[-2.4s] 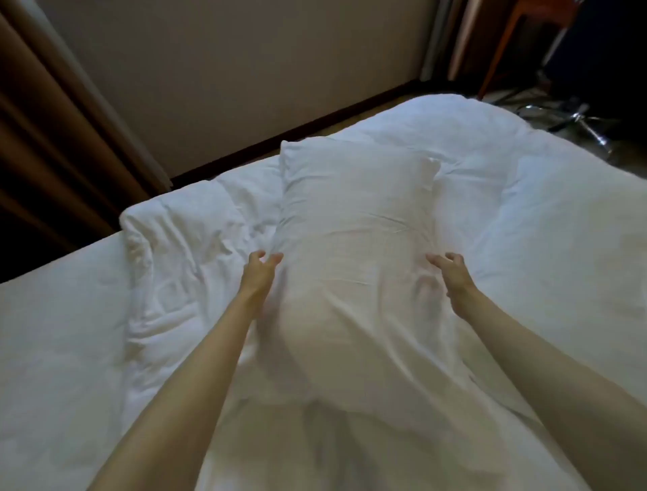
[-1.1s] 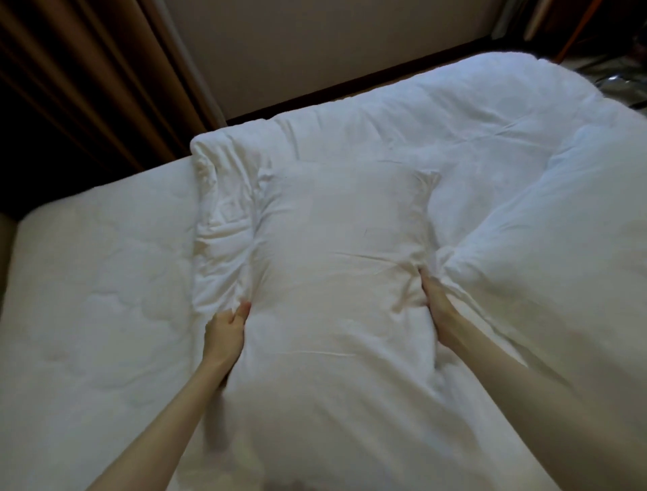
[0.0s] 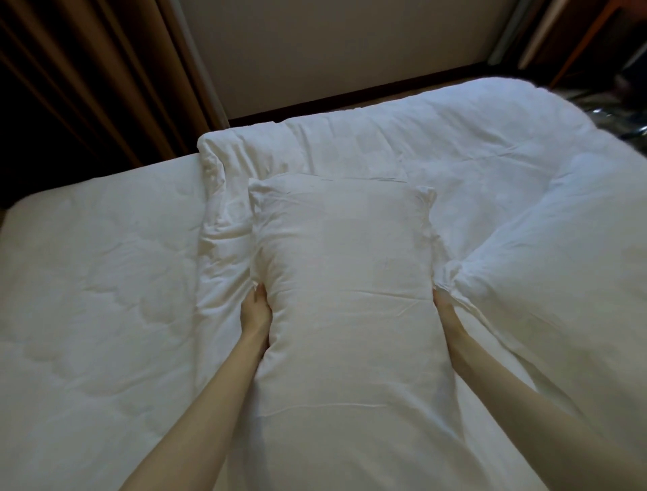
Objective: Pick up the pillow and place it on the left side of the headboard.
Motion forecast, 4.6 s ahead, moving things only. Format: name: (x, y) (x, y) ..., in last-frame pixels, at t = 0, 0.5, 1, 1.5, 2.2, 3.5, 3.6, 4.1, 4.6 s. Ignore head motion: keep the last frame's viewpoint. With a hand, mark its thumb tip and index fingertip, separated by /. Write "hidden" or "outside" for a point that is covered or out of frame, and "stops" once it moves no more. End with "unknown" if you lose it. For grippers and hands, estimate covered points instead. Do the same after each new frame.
white pillow: (351, 324) (218, 337) (25, 339) outside outside outside outside outside outside
left hand: (257, 284)/(267, 291) (35, 311)/(71, 303) outside outside outside outside outside outside outside
right hand: (421, 283)/(403, 287) (296, 277)/(264, 288) (65, 270)/(61, 278) outside outside/(27, 216) outside/(8, 209) outside/(26, 227) outside outside/(5, 214)

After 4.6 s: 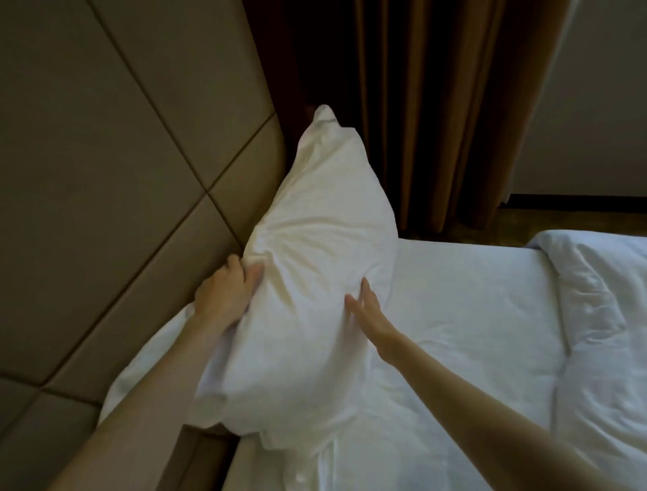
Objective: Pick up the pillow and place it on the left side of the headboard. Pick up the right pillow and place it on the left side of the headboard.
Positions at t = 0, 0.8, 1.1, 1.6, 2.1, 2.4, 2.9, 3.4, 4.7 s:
white pillow: (308, 283) (301, 293) (300, 296) (301, 314) (322, 295) stops
left hand: (258, 261)/(241, 276) (183, 362)/(163, 373) (160, 391)/(149, 392) outside outside unknown
right hand: (348, 293)/(365, 280) (317, 360)/(338, 321) (336, 395)/(341, 376) outside outside unknown

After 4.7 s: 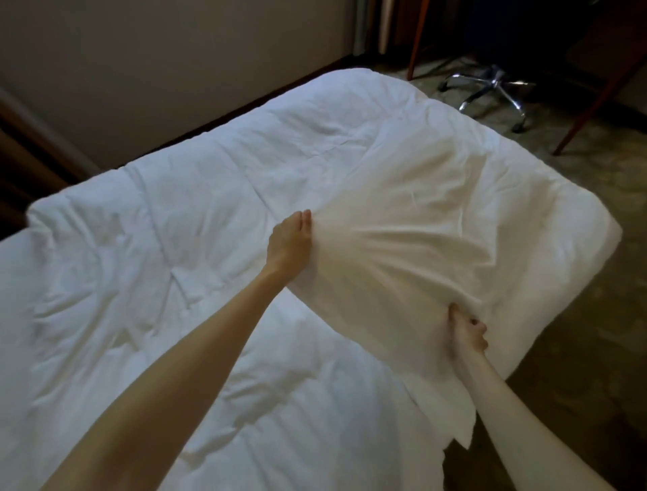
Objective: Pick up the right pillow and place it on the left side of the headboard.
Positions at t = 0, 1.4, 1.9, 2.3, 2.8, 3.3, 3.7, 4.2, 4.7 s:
white pillow: (404, 258) (180, 419) (163, 415) outside outside hidden outside hidden hidden
left hand: (303, 210)/(306, 230) (44, 458)/(13, 443) (25, 462)/(35, 441) outside unknown
right hand: (455, 304)/(474, 323) (245, 399)/(288, 394) (215, 385)/(247, 384) (151, 406)/(187, 392) outside outside outside outside outside

